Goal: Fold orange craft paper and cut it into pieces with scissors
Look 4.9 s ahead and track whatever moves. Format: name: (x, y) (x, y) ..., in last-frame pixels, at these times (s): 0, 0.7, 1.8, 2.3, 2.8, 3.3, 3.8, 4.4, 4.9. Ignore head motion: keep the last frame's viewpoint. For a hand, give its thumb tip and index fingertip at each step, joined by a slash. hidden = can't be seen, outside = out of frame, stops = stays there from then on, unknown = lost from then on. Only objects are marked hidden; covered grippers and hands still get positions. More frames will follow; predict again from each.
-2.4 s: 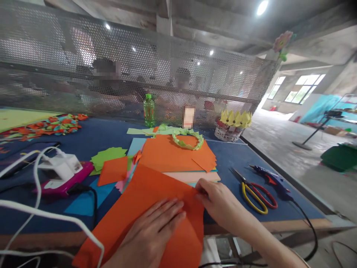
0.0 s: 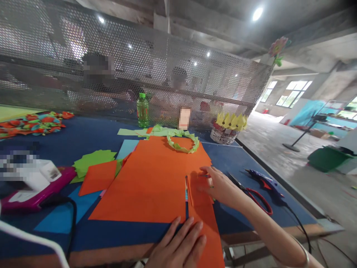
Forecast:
orange paper strip: (205, 223) (194, 231) (201, 230) (204, 227) (201, 226) (201, 225) (202, 226) (207, 237) (200, 243)
left hand: (190, 250)/(203, 239) (186, 204)/(187, 190) (183, 215)/(183, 210) unknown
right hand: (201, 188)/(200, 170) (198, 205)/(201, 194) (214, 210)/(205, 210) (214, 207)/(206, 214) (213, 207)/(206, 214) (214, 207)/(206, 216) (214, 207)/(206, 216) (211, 217)/(217, 234) (204, 236)/(204, 237)

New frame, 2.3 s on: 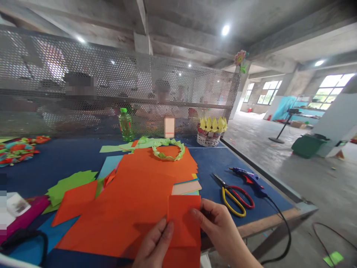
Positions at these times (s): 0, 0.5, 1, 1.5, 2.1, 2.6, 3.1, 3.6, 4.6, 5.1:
orange paper strip: (184, 232) (184, 233) (184, 232) (184, 233) (187, 242) (180, 249) (192, 251) (195, 244) (180, 222) (179, 193)
right hand: (191, 210)/(188, 219) (191, 210)/(188, 219) (192, 210)/(188, 221) (192, 210)/(188, 221) (190, 221)/(198, 237) (183, 242)/(186, 244) (194, 237)/(195, 241) (194, 227)/(200, 227) (230, 188)/(230, 188) (229, 204)/(225, 192)

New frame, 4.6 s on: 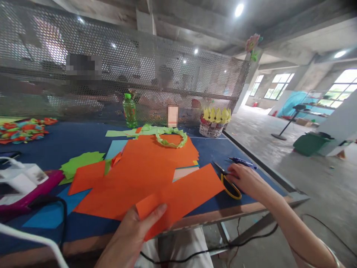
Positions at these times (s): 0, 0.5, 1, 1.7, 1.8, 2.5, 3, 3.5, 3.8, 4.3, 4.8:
scissors with red and yellow handles: (228, 181) (235, 182) (223, 213) (220, 209) stops
orange paper strip: (181, 197) (182, 173) (195, 174) (200, 179) (200, 179) (202, 179) (203, 180) (203, 180) (202, 180) (207, 185) (208, 186)
left hand: (169, 199)/(161, 180) (173, 176)/(170, 169) (186, 178)/(184, 171) (191, 183)/(190, 176) (191, 183)/(190, 175) (190, 184)/(191, 176) (191, 184)/(189, 173) (191, 185)/(189, 174) (191, 184)/(193, 179) (197, 189)/(200, 184) (196, 190)/(201, 186)
right hand: (228, 174)/(228, 174) (227, 187)/(223, 178) (227, 231)/(212, 210) (225, 222)/(212, 219) (224, 218)/(213, 220) (224, 221)/(213, 225) (222, 220)/(213, 225) (220, 221)/(213, 224) (220, 223)/(212, 223) (223, 223)/(214, 221) (221, 223)/(210, 218)

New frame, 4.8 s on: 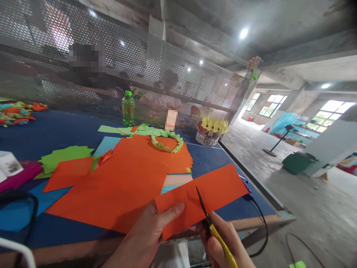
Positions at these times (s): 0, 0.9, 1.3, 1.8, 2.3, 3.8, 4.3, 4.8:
scissors with red and yellow handles: (211, 227) (210, 224) (210, 223) (211, 223) (211, 221) (221, 204) (226, 188) (228, 196)
orange paper strip: (200, 198) (182, 207) (183, 210) (183, 212) (183, 211) (173, 209) (172, 210) (165, 211)
small orange paper piece: hidden (206, 185) (206, 185) (206, 185) (206, 185) (206, 185) (206, 185) (195, 201)
left hand: (187, 201)/(193, 197) (188, 199)/(191, 193) (188, 203)/(194, 200) (189, 204)/(193, 198) (191, 203)/(194, 198) (180, 199)/(181, 197) (177, 202)/(179, 200) (173, 202)/(173, 192)
right hand: (210, 242)/(198, 233) (205, 239)/(200, 236) (206, 235)/(197, 231) (205, 238)/(200, 233) (205, 234)/(201, 232) (209, 203)/(213, 200) (225, 188)/(219, 184) (208, 195)/(204, 190)

